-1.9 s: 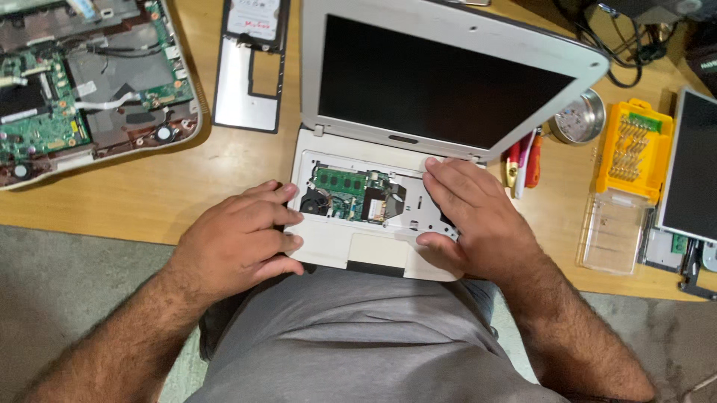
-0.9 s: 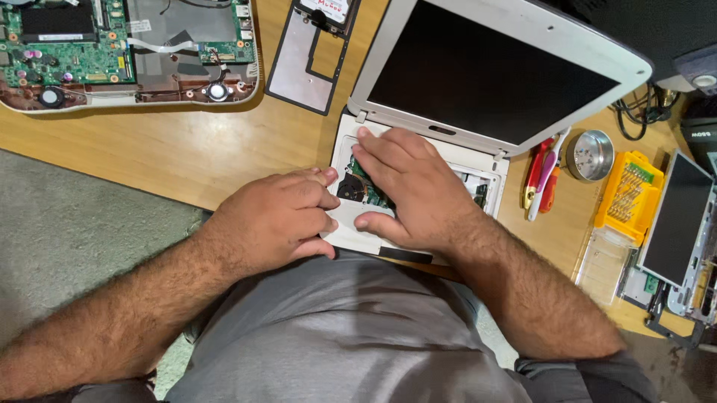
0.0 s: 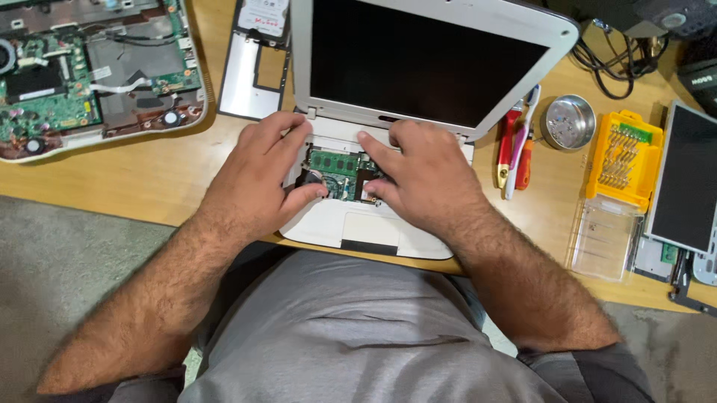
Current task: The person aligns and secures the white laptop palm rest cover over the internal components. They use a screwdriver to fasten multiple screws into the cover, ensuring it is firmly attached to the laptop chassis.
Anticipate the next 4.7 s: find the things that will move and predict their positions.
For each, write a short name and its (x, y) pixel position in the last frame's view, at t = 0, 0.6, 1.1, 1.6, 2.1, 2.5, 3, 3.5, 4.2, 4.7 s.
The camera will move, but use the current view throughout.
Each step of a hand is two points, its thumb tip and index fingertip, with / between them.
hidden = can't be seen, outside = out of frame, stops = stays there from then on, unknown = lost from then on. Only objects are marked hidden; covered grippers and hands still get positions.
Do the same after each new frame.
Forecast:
white laptop: (385, 125) (388, 119) (384, 120) (396, 100) (408, 93) (413, 82) (415, 80) (404, 96) (404, 100) (404, 93)
left hand: (323, 186)/(309, 126) (334, 203)/(315, 122) (325, 251)/(302, 143) (321, 215)/(305, 139) (318, 197)/(305, 171) (325, 165)/(302, 137) (303, 128)/(298, 124) (297, 175)/(296, 167) (309, 210)/(306, 183) (366, 208)/(366, 178)
right hand: (359, 186)/(361, 137) (361, 190)/(374, 138) (396, 170)/(394, 147) (423, 160)/(424, 153) (422, 235)/(419, 190) (458, 196)/(470, 173) (472, 188)/(494, 178) (448, 227)/(458, 211) (436, 238)/(448, 213) (566, 146)/(566, 134)

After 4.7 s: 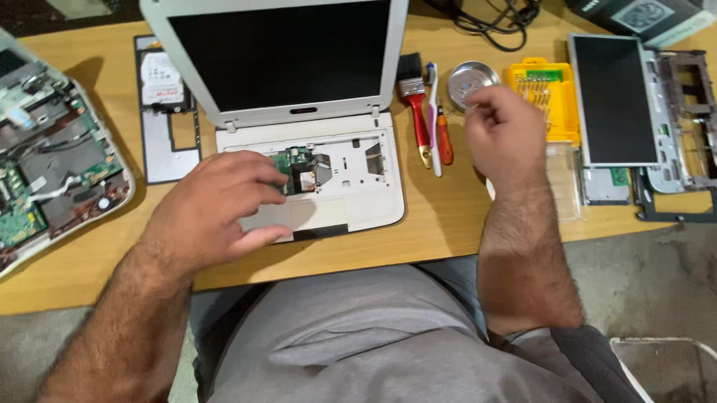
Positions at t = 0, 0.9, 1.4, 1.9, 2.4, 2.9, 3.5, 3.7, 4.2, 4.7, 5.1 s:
red and orange screwdriver: (444, 137) (590, 78) outside (586, 158) (592, 159) (452, 102) (324, 121) (324, 122) (323, 129) (317, 137) (314, 146)
left hand: (292, 228)/(282, 202) (306, 174)/(295, 167) (301, 166)/(290, 164) (298, 156)/(284, 158) (298, 164)/(287, 162) (308, 183)/(312, 152) (318, 178)/(316, 165) (318, 173)/(315, 169) (314, 172)/(308, 174) (314, 175)/(307, 175) (314, 174)/(313, 175)
right hand: (470, 111)/(464, 101) (607, 93)/(656, 76) outside (591, 157)/(610, 145) (600, 158)/(617, 145) (488, 110)/(503, 85) (368, 123)/(375, 99) (364, 127)/(373, 102) (356, 143)/(365, 118) (353, 153)/(362, 128) (347, 162)/(363, 133)

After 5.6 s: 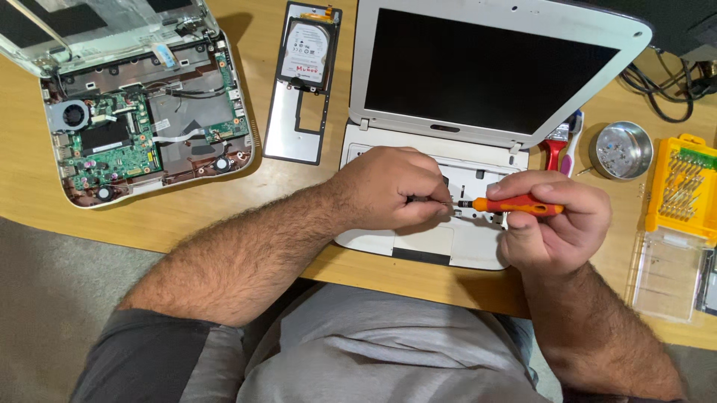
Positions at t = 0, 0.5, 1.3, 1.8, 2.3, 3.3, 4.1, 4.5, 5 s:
red and orange screwdriver: (510, 206) (506, 205) (475, 223) (505, 213) (537, 202) (541, 229) (532, 224) (539, 222) (537, 227)
left hand: (443, 208)/(447, 209) (443, 207)/(441, 207) (416, 210)/(413, 207) (427, 218)/(426, 211) (421, 190)/(429, 170) (440, 261)/(458, 239) (427, 264)/(457, 241) (429, 266)/(459, 240) (431, 261)/(451, 240)
right hand: (518, 214)/(544, 194) (513, 214)/(541, 195) (444, 236)/(479, 201) (454, 243)/(474, 213) (527, 215)/(526, 189) (537, 233)/(556, 215) (526, 227)/(539, 215) (542, 236)/(543, 220) (522, 244)/(549, 222)

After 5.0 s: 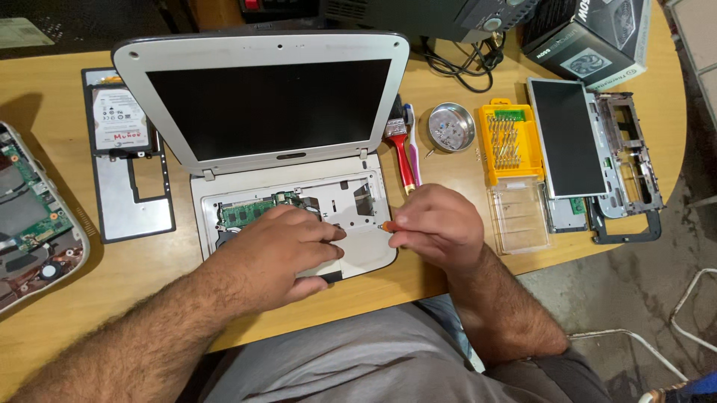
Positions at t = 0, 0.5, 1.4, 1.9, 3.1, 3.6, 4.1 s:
red and orange screwdriver: (391, 226) (407, 228) (395, 227) (401, 219) (395, 226) (403, 224) (403, 220)
left hand: (325, 286)/(335, 259) (322, 281)/(335, 255) (325, 271)/(327, 249) stops
right hand: (386, 245)/(397, 219) (410, 230)/(414, 224) (392, 237)/(402, 227) (398, 228)/(408, 211) (386, 228)/(403, 230) (382, 228)/(413, 228) (402, 226)/(415, 222)

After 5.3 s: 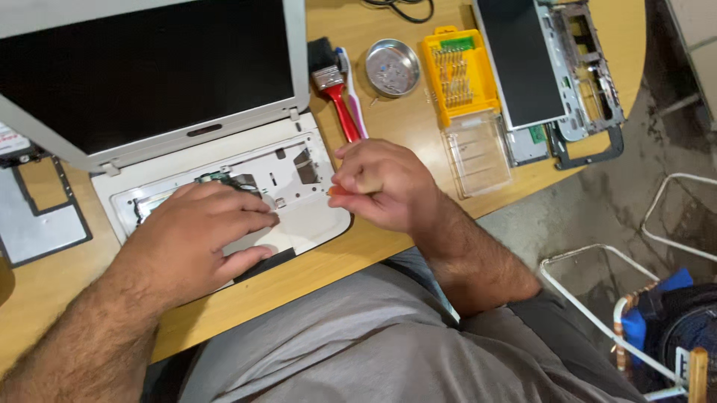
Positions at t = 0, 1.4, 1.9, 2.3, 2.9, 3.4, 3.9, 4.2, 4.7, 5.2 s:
red and orange screwdriver: (339, 191) (509, 147) (492, 155) (493, 150) (488, 140) (486, 138) (489, 136) (495, 134) (502, 137) (514, 134)
right hand: (327, 203)/(353, 196) (494, 150)/(489, 146) (488, 163)/(471, 147) (480, 152)/(475, 148) (469, 145)/(484, 148) (470, 148)/(486, 151) (478, 156)/(487, 158) (481, 151)/(489, 155) (488, 160)/(499, 165) (501, 147)/(516, 161)

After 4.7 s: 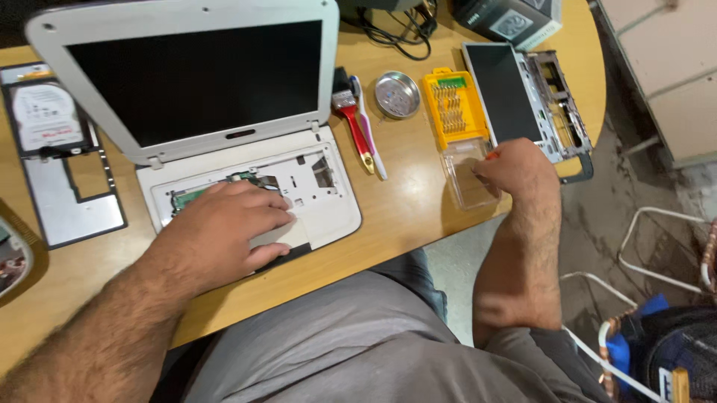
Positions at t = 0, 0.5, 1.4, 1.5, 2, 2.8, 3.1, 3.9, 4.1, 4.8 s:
red and orange screwdriver: (492, 157) (502, 154) (495, 152) (497, 154) (491, 168) (508, 148) (495, 154) (461, 130) (349, 146) (303, 145)
left hand: (282, 249)/(286, 226) (283, 253)/(289, 225) (284, 253)/(289, 225) (285, 253)/(289, 224) (285, 253)/(290, 224) (284, 254)/(290, 224) (285, 253)/(291, 223) (291, 247)/(300, 210) (286, 220)/(281, 176) (259, 183)/(263, 177)
right hand: (480, 176)/(489, 181) (491, 164)/(504, 177) (490, 165)/(495, 177) (490, 168)/(497, 178) (488, 183)/(482, 186) (510, 133)/(503, 138) (493, 139)/(491, 142) (488, 110)/(464, 112) (386, 122)/(348, 120) (331, 132)/(305, 128)

